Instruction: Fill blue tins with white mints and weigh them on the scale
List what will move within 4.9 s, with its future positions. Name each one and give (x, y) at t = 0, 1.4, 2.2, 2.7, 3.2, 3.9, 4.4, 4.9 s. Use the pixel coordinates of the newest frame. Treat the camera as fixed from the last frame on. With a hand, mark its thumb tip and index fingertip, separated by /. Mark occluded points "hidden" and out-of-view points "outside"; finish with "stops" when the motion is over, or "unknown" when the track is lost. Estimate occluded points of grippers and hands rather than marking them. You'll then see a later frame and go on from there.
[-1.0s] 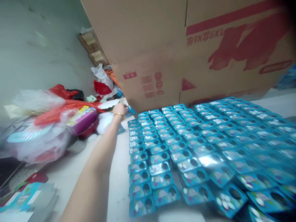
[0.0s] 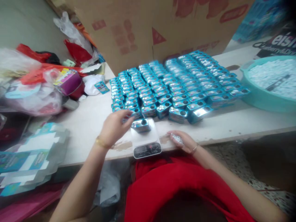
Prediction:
blue mint tin: (141, 125) (137, 125) (147, 128) (143, 128) (145, 130) (138, 125) (138, 125) (143, 129)
handful of white mints: (177, 139) (155, 141) (160, 139) (158, 137) (159, 137) (174, 138) (175, 139) (170, 140)
left hand: (134, 117)/(134, 116) (132, 126)/(133, 128) (141, 131)/(142, 125) (139, 135)/(142, 131) (139, 135)/(140, 129) (120, 129)/(119, 122) (125, 128)/(124, 122) (142, 132)/(142, 124)
right hand: (171, 132)/(168, 133) (147, 132)/(146, 137) (155, 129)/(153, 133) (153, 127)/(151, 130) (154, 127)/(152, 130) (169, 132)/(168, 134) (171, 134)/(168, 134) (164, 131)/(162, 134)

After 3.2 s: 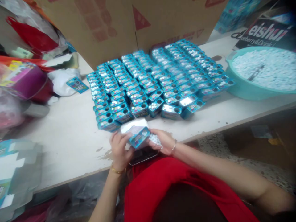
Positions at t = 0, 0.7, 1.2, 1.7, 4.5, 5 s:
blue mint tin: (139, 136) (130, 131) (130, 131) (137, 135) (78, 88) (78, 88)
blue mint tin: (93, 75) (93, 75) (93, 75) (93, 75) (72, 62) (135, 129)
handful of white mints: (155, 140) (170, 139) (171, 139) (167, 141) (162, 131) (174, 142)
left hand: (132, 142)/(133, 135) (109, 139)/(106, 131) (115, 138)/(113, 130) (136, 139)/(135, 130) (64, 61)/(66, 62) (131, 126)/(131, 129)
right hand: (148, 130)/(147, 134) (165, 132)/(164, 135) (166, 134)/(163, 134) (160, 133)/(158, 136) (157, 123)/(156, 128) (166, 134)/(165, 137)

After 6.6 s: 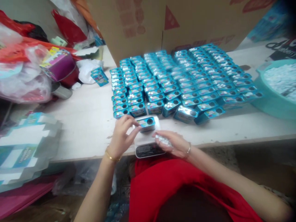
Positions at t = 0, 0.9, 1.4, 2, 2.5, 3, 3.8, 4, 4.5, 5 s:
handful of white mints: (163, 141) (164, 137) (165, 135) (181, 139) (183, 139) (177, 139) (164, 137) (164, 136) (172, 136) (186, 139)
left hand: (143, 128)/(142, 128) (146, 132)/(153, 127) (145, 131)/(143, 122) (129, 128)/(124, 116) (130, 128)/(125, 118) (147, 131)/(146, 121) (144, 133)/(151, 127) (144, 133)/(147, 125) (144, 129)/(140, 117) (120, 125)/(121, 119)

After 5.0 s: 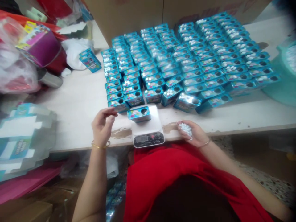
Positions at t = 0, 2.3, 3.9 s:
blue mint tin: (108, 52) (85, 32) (142, 115)
handful of white mints: (185, 129) (182, 130) (185, 145)
left hand: (113, 116)/(114, 109) (80, 22)/(80, 27) (180, 140)/(181, 137)
right hand: (182, 122)/(180, 124) (177, 123)/(175, 125) (176, 133)/(179, 137)

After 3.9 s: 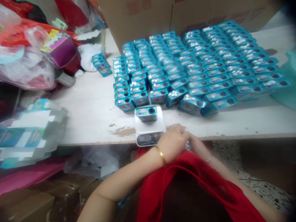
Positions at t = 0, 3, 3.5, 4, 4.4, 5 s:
blue mint tin: (147, 113) (101, 72) (104, 71) stops
blue mint tin: (119, 60) (119, 60) (115, 54) (105, 39) (150, 106) (147, 112)
handful of white mints: (188, 145) hidden hidden (186, 132) (190, 140) (195, 140)
left hand: (183, 140)/(184, 138) (100, 73)/(97, 66) (117, 58)/(116, 57) (102, 35)/(101, 39) (149, 100)/(144, 104) (199, 159)/(201, 153)

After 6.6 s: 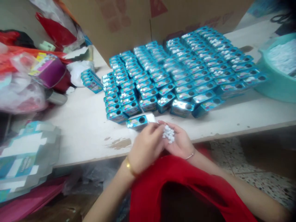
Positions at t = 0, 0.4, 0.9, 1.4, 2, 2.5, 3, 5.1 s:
blue mint tin: (137, 122) (137, 122) (137, 122) (137, 122) (137, 122) (137, 122) (137, 122) (89, 93)
handful of white mints: (168, 134) (181, 143) (168, 136) (181, 141) (184, 144) (176, 142) (182, 141) hidden
left hand: (162, 137)/(168, 129) (176, 140)/(178, 136) (143, 122)/(142, 120) (176, 143)/(178, 136) (177, 144)/(179, 143) (139, 123)/(140, 116) (194, 167)/(191, 168) (87, 91)/(83, 86)
right hand: (166, 124)/(162, 121) (175, 132)/(172, 129) (167, 129)/(163, 126) (175, 131)/(169, 126) (178, 136)/(172, 131) (172, 134)/(166, 131) (178, 136)/(175, 133) unknown

